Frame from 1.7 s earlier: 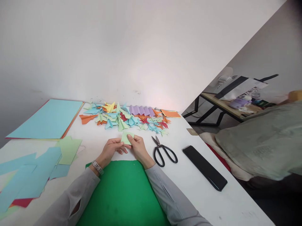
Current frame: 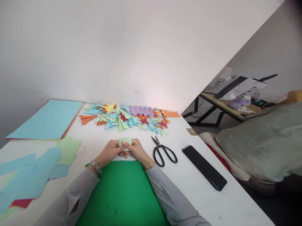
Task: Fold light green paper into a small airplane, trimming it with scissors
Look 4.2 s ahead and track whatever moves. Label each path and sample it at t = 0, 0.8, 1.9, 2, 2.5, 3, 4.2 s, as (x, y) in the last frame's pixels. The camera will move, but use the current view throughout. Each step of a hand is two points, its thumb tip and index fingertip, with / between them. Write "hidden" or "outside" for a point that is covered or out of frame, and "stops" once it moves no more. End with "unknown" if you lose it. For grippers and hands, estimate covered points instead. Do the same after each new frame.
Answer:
left hand: (130, 146)/(128, 152) (130, 146)/(124, 152) (127, 142)/(120, 151) (128, 142)/(122, 150) (129, 146)/(123, 150) (123, 139)/(117, 144) (123, 137)/(118, 146)
right hand: (123, 142)/(127, 152) (124, 141)/(124, 153) (126, 137)/(131, 149) (126, 137)/(131, 149) (123, 143)/(128, 152) (123, 141)/(127, 153) (119, 151)/(121, 155)

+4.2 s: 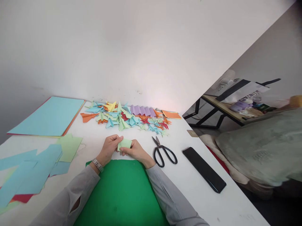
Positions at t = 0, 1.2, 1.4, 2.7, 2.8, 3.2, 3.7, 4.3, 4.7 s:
left hand: (124, 136)/(118, 145) (127, 137)/(121, 147) (126, 137)/(122, 144) (123, 135)/(119, 142) (123, 136)/(119, 143) (120, 133)/(119, 142) (121, 133)/(122, 140) (124, 136)/(123, 141) (124, 136)/(125, 139)
right hand: (119, 150)/(122, 154) (119, 149)/(121, 153) (120, 147)/(120, 151) (119, 144)/(124, 150) (119, 145)/(123, 150) (129, 134)/(126, 147) (127, 137)/(125, 147) (122, 143)/(124, 147) (123, 141)/(124, 147)

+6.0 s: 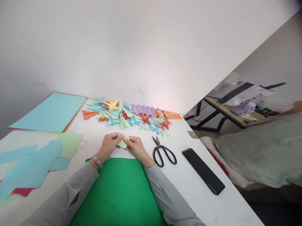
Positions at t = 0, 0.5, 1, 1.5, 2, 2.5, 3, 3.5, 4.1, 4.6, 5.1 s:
left hand: (125, 136)/(125, 140) (125, 137)/(120, 143) (124, 135)/(121, 141) (119, 131)/(118, 141) (126, 137)/(120, 143) (126, 138)/(120, 144) (126, 138)/(121, 141) (124, 136)/(122, 136) (121, 132)/(121, 135) (124, 136)/(123, 136) (130, 148)/(126, 138)
right hand: (123, 139)/(125, 146) (122, 140)/(126, 147) (122, 141)/(125, 147) (121, 142)/(124, 147) (122, 141)/(126, 148) (122, 142)/(126, 149) (123, 140)/(125, 149) (122, 140)/(125, 149) (122, 141)/(125, 150) (128, 135)/(126, 145) (126, 136)/(131, 144)

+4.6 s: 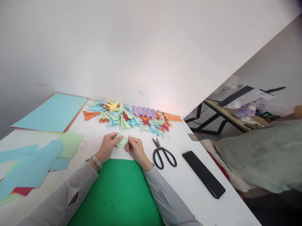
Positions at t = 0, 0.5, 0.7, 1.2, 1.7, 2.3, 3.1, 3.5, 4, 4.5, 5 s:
small folded light green paper: (122, 141) (124, 145) (125, 144) (127, 141) (127, 139) (129, 139) (130, 142) (130, 144) (130, 145) (129, 143) (127, 143)
left hand: (124, 137)/(123, 137) (130, 149)/(126, 139) (131, 148)/(126, 139) (132, 145)/(128, 138) (131, 143)/(126, 139) (132, 144)/(128, 141) (132, 142)/(131, 145) (133, 146)/(131, 148) (132, 146)/(130, 149) (131, 143)/(130, 148) (133, 148)/(131, 152)

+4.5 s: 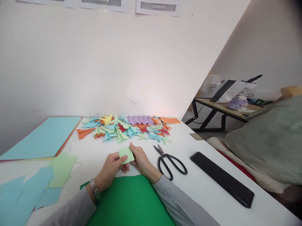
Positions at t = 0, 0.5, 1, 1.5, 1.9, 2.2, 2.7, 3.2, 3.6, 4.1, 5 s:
left hand: (129, 155)/(129, 162) (132, 160)/(131, 166) (133, 161)/(131, 168) (132, 160)/(130, 169) (132, 158)/(131, 166) (131, 157)/(130, 166) (132, 160)/(130, 167) (127, 153)/(125, 160) (121, 149)/(118, 158) (124, 152)/(122, 156) (124, 152)/(123, 148)
right hand: (129, 144)/(130, 161) (124, 149)/(129, 164) (127, 147)/(128, 164) (125, 148)/(128, 164) (127, 146)/(129, 164) (131, 143)/(130, 164) (126, 146)/(129, 166) (129, 143)/(131, 158) (125, 149)/(128, 164) (122, 155)/(123, 165) (125, 150)/(125, 151)

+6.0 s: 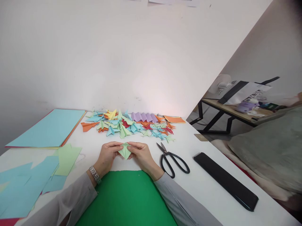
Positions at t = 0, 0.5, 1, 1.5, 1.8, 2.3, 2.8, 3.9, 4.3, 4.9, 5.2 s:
small folded light green paper: (125, 151) (125, 152) (125, 151) (125, 150) (125, 150) (125, 151) (126, 152) (126, 156) (127, 157) stops
left hand: (125, 146)/(123, 144) (125, 147)/(124, 144) (124, 146)/(124, 144) (124, 145)/(124, 143) (124, 145)/(124, 143) (124, 145)/(125, 144) (127, 147)/(125, 145) (128, 147)/(127, 154) (129, 148)/(127, 157) (128, 148)/(123, 154) (128, 148)/(123, 155)
right hand: (127, 147)/(125, 143) (127, 147)/(126, 145) (128, 146)/(127, 144) (128, 146)/(127, 142) (128, 146)/(127, 143) (128, 146)/(126, 145) (128, 146)/(126, 142) (126, 145)/(129, 155) (127, 145)/(128, 157) stops

